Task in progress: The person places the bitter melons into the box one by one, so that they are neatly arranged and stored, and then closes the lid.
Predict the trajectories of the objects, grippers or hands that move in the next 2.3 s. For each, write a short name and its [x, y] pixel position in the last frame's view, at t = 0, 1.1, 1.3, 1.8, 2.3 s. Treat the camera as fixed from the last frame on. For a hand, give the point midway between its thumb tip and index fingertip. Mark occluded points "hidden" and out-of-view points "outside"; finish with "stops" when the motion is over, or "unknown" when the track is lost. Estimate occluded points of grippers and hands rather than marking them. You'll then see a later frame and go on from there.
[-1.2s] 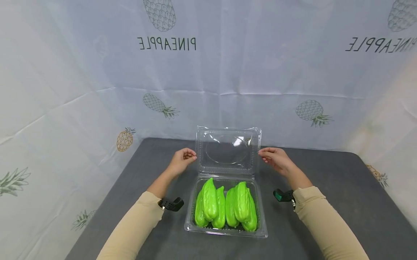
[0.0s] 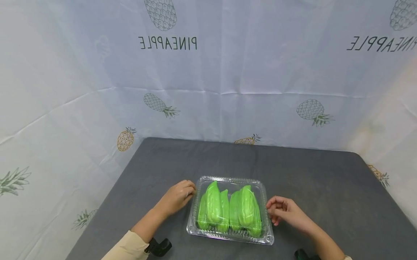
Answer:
left hand: [194, 197] [197, 229] [197, 228] [196, 230] [195, 232]
right hand: [269, 213] [269, 218] [269, 217] [271, 218] [271, 237]

